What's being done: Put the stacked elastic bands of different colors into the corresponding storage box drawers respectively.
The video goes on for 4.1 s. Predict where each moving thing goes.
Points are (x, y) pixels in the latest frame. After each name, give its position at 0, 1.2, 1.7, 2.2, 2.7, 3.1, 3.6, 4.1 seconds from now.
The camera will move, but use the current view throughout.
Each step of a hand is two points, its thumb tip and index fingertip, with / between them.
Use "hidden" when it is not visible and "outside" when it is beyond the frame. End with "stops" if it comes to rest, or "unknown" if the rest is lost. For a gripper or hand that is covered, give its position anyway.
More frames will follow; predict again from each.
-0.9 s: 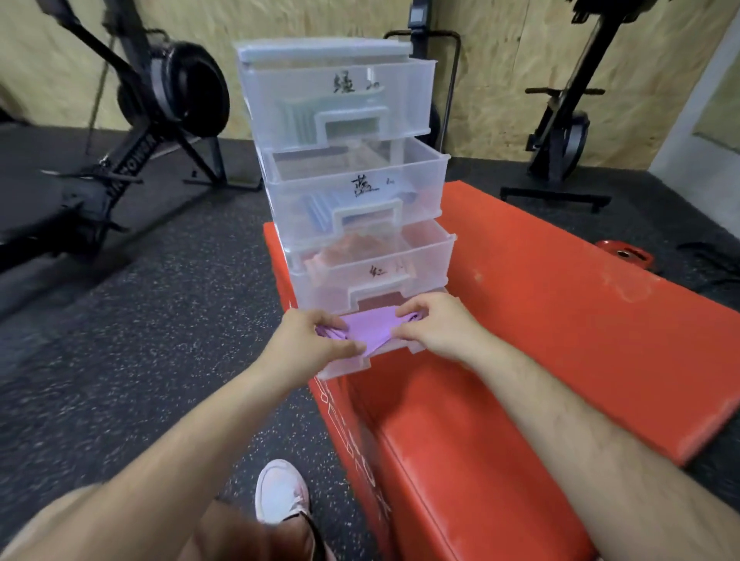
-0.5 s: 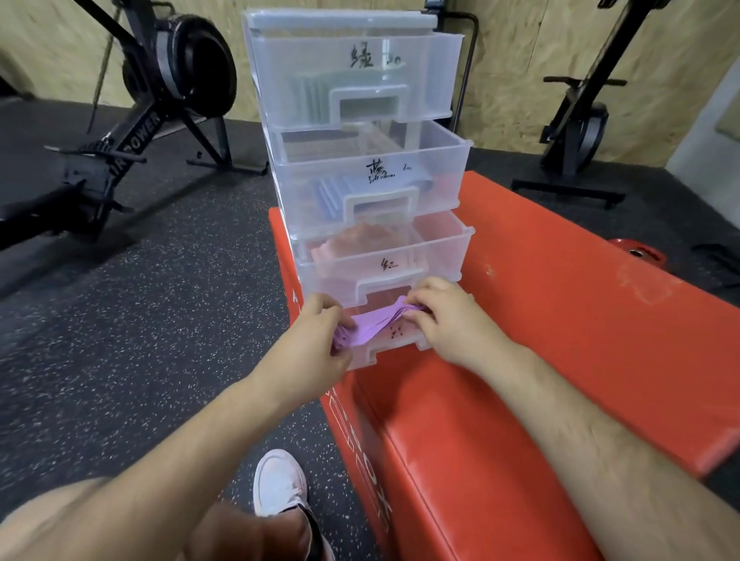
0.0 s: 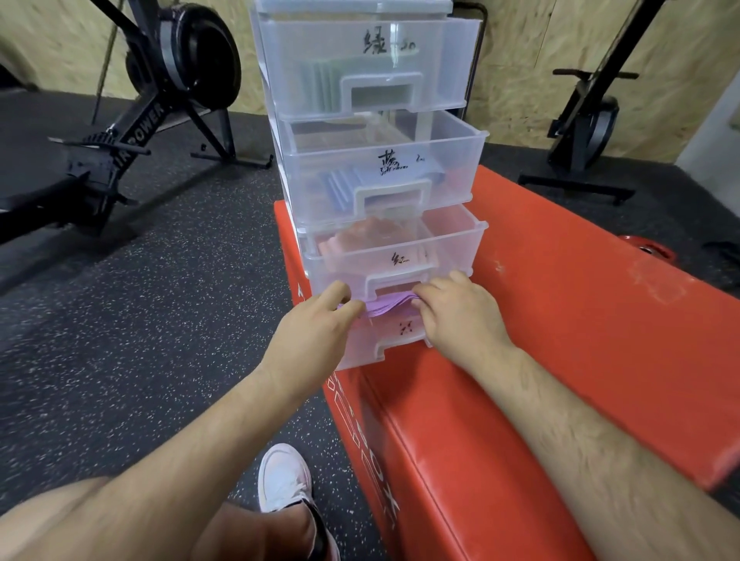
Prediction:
purple elastic bands: (384, 305) (309, 240) stops
clear drawer for purple bands: (387, 330) (386, 324) (298, 267) (275, 235) stops
clear drawer with red bands: (393, 251) (393, 251) (393, 251) (393, 251) (382, 241) (310, 214) (289, 207) (289, 207)
clear drawer with blue bands: (384, 171) (384, 171) (384, 171) (384, 171) (384, 171) (384, 171) (385, 169) (358, 146)
left hand: (338, 328)/(353, 318) (307, 304)/(307, 284) (303, 271)/(303, 229) (301, 256)/(295, 221) (287, 232)/(294, 193) (293, 224)/(308, 207) (284, 136)/(285, 122) (269, 129)/(289, 129)
right hand: (421, 303)/(424, 304) (388, 351)/(394, 336) (363, 320)/(371, 324) (363, 332)/(364, 340) (344, 306)/(343, 260) (334, 260)/(338, 248) (335, 245)/(340, 193) (316, 201)/(320, 146)

